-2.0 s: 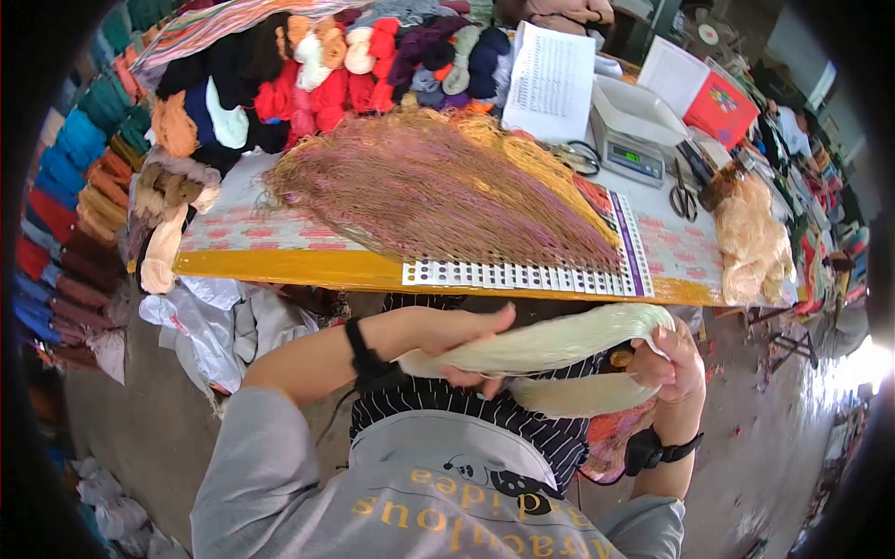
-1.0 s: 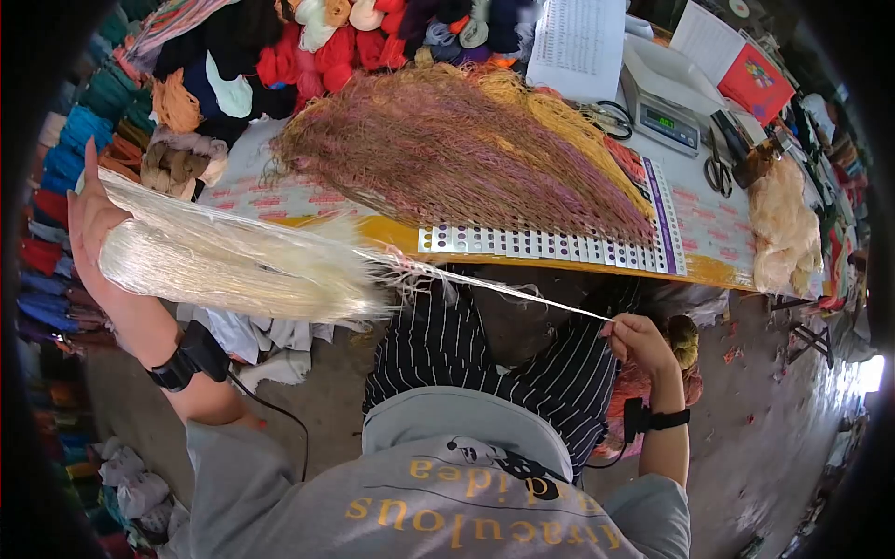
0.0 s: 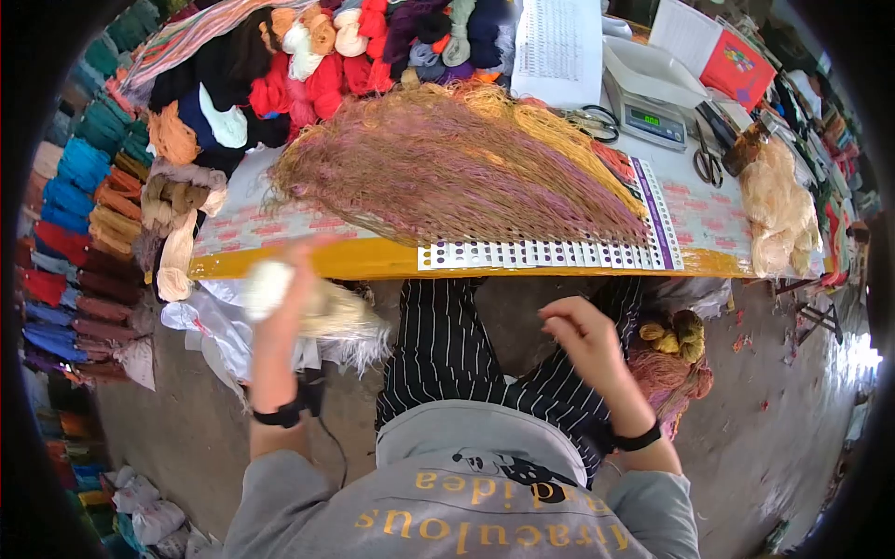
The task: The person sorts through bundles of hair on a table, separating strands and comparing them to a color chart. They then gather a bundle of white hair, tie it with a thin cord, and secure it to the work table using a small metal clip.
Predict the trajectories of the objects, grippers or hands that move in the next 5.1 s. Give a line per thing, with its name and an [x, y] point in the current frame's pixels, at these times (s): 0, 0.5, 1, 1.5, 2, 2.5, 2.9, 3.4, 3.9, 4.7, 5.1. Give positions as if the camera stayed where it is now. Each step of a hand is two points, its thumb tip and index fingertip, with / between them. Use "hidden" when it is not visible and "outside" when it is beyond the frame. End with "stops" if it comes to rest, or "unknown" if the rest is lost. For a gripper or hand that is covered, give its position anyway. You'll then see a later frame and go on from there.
large white thread hank: [301, 300] [435, 318] [433, 312] [421, 303] [435, 308] [424, 305] stops
left hand: [297, 262]/[320, 245] [462, 284]/[511, 290] [460, 277]/[507, 284] [457, 275]/[491, 301] [480, 289]/[517, 293] [445, 271]/[484, 273] [441, 268]/[479, 270] [440, 268]/[481, 273] [456, 270]/[500, 280] [439, 271]/[484, 278] [439, 271]/[484, 279]
right hand: [555, 324]/[551, 312] [500, 323]/[493, 326] [508, 313]/[500, 321] [526, 323]/[509, 341] [488, 323]/[487, 322] [523, 310]/[517, 319] [522, 311]/[517, 322] [509, 324]/[501, 336] [540, 293]/[524, 300] [524, 309]/[514, 323] [527, 311]/[517, 326]

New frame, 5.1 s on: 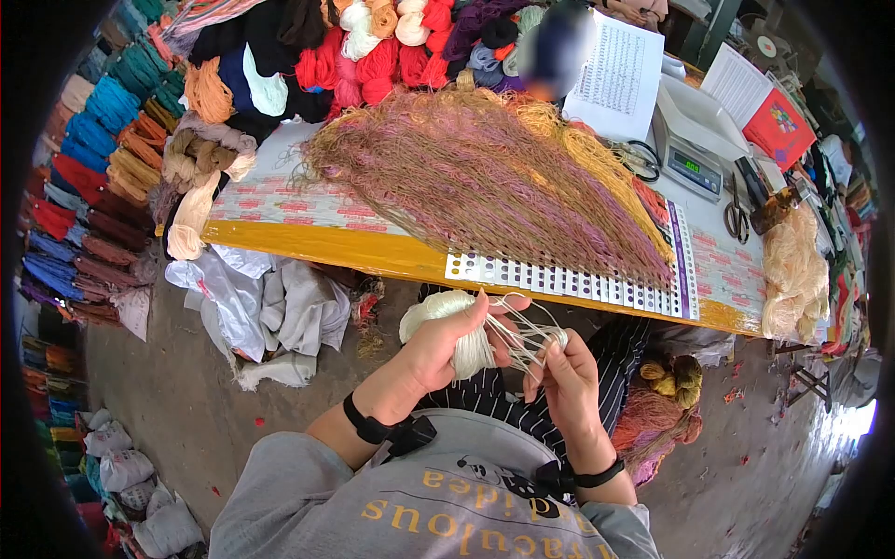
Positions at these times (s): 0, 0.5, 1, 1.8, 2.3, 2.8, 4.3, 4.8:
left hand: [479, 290]/[519, 304] [480, 288]/[524, 299] [492, 303]/[525, 335] [523, 320]/[557, 323] [485, 291]/[526, 304] [483, 290]/[524, 308] [483, 298]/[521, 345] [512, 312]/[550, 324]
right hand: [557, 343]/[543, 355] [545, 349]/[531, 361] [542, 387]/[522, 406] [519, 351]/[516, 346] [572, 340]/[557, 349] [570, 344]/[556, 354] [612, 349]/[589, 367] [522, 346]/[517, 336]

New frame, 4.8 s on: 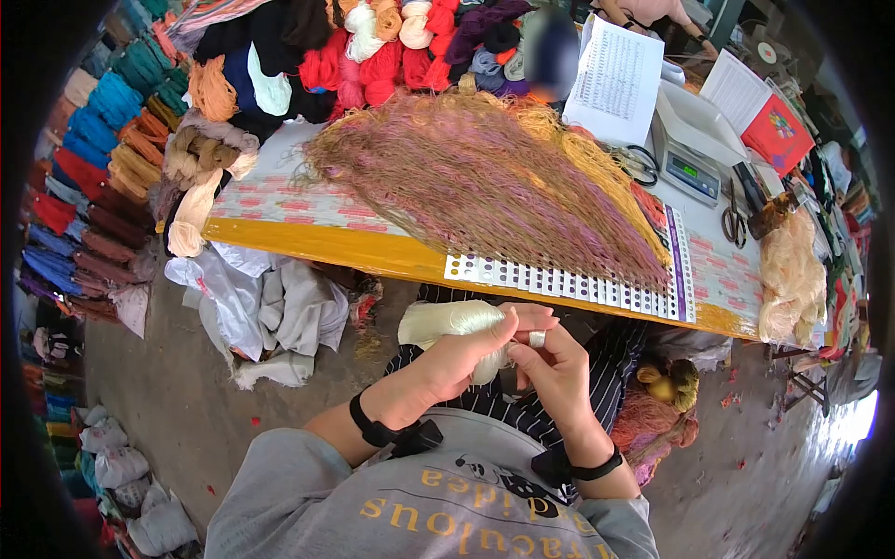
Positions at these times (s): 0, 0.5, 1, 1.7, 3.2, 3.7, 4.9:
large white thread hank: [454, 323] [452, 317] [382, 314] [410, 311] [407, 261] [411, 253] [369, 260]
small white thread bunch: hidden hidden [562, 324] [504, 336] [459, 298] [444, 251] [397, 203]
left hand: [510, 310]/[547, 323] [489, 290]/[532, 308] [363, 266]/[375, 287] [436, 312]/[464, 303] [443, 264]/[452, 261] [450, 261]/[454, 265] [382, 217]/[404, 199]
right hand: [520, 344]/[515, 335] [533, 345]/[525, 343] [658, 328]/[658, 329] [674, 307]/[655, 306] [466, 258]/[471, 258] [460, 263]/[463, 259] [463, 263]/[470, 251]

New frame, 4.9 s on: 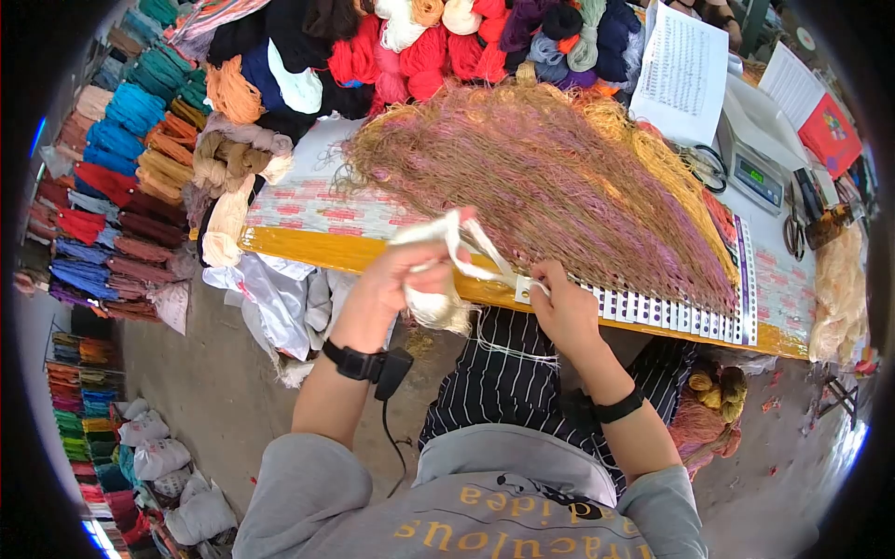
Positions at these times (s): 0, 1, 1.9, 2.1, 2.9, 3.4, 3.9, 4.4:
large white thread hank: [434, 296] [328, 244] [490, 318] [483, 315] [489, 319] [502, 327] [492, 314] [505, 332]
small white thread bunch: [468, 238] [410, 223] [386, 238] stops
left hand: [447, 247]/[470, 221] [302, 166]/[320, 167] [515, 287]/[548, 293] [515, 287]/[544, 294] [524, 289]/[553, 295] [540, 298]/[575, 306] [529, 297]/[562, 312] [542, 310]/[584, 312]
right hand: [535, 289]/[542, 275] [519, 313]/[538, 281] [554, 335]/[547, 339] [569, 336]/[557, 348] [577, 342]/[563, 359] [571, 336]/[562, 325] [566, 372]/[546, 384] [557, 343]/[555, 338]

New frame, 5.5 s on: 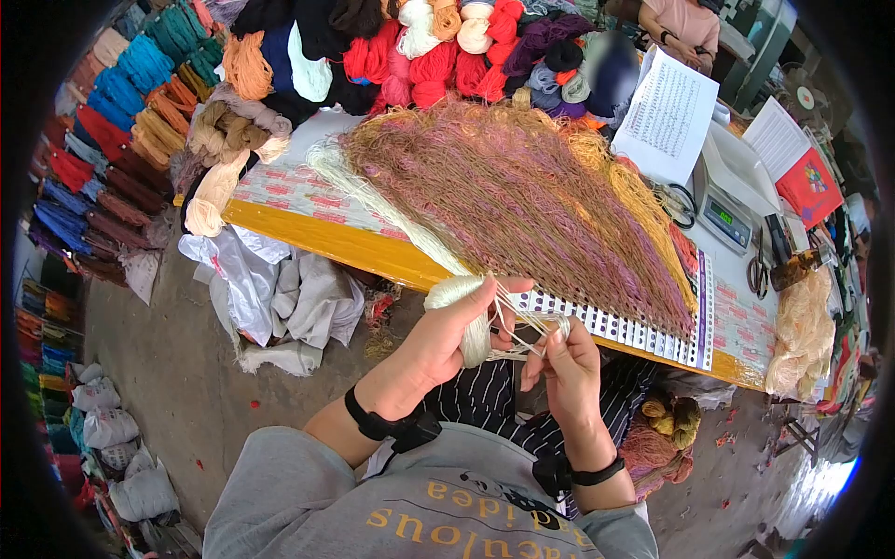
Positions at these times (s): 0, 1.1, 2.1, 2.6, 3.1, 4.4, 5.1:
large white thread hank: [461, 305] [461, 301] [471, 316] [463, 310] [463, 311] [464, 315] [474, 325]
left hand: [489, 277]/[523, 284] [496, 280]/[529, 291] [500, 287]/[545, 302] [487, 281]/[526, 290] [488, 281]/[528, 291] [496, 290]/[532, 326] [520, 310]/[557, 320]
right hand: [559, 328]/[542, 340] [536, 347]/[516, 368] [537, 340]/[528, 335] [550, 342]/[535, 349] [552, 345]/[538, 356] [550, 380]/[528, 394] [525, 353]/[523, 349]

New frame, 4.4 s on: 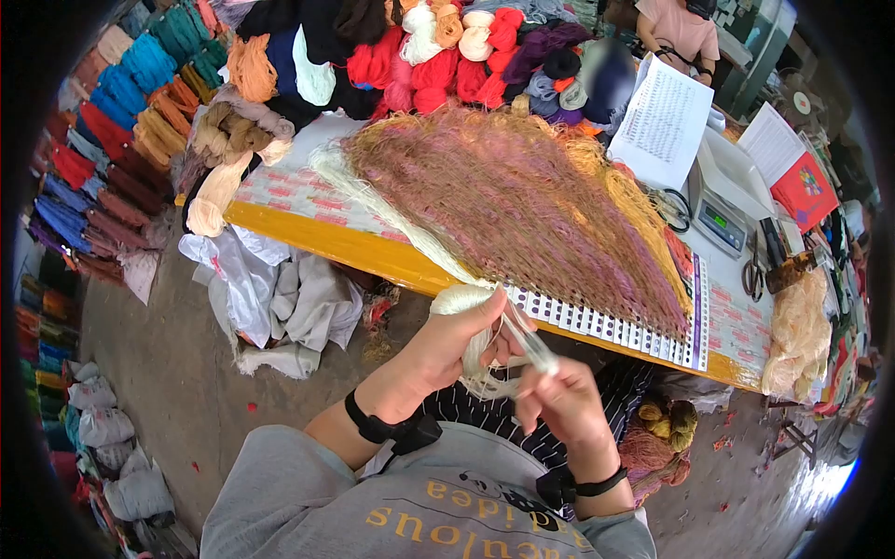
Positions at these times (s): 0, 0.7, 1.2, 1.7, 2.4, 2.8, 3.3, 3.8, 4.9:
large white thread hank: [464, 310] [474, 321] [471, 321] [471, 322] [413, 313] [462, 331] [301, 296] [434, 305] [467, 275]
small white thread bunch: hidden hidden hidden hidden [552, 345] [582, 375] [587, 366] [535, 301] [512, 291]
left hand: [495, 286]/[529, 322] [518, 306]/[554, 317] [508, 301]/[548, 318] [513, 303]/[548, 315] [444, 325]/[478, 318] [485, 335]/[518, 331] [239, 244]/[251, 229] [464, 281]/[482, 280] [504, 291]/[503, 294]
right hand: [547, 373]/[527, 388] [523, 348]/[521, 345] [533, 343]/[526, 338] [523, 349]/[518, 351] [619, 350]/[629, 342] [724, 353]/[707, 352] [795, 385]/[789, 375] [539, 306]/[545, 294] [513, 294]/[511, 294]

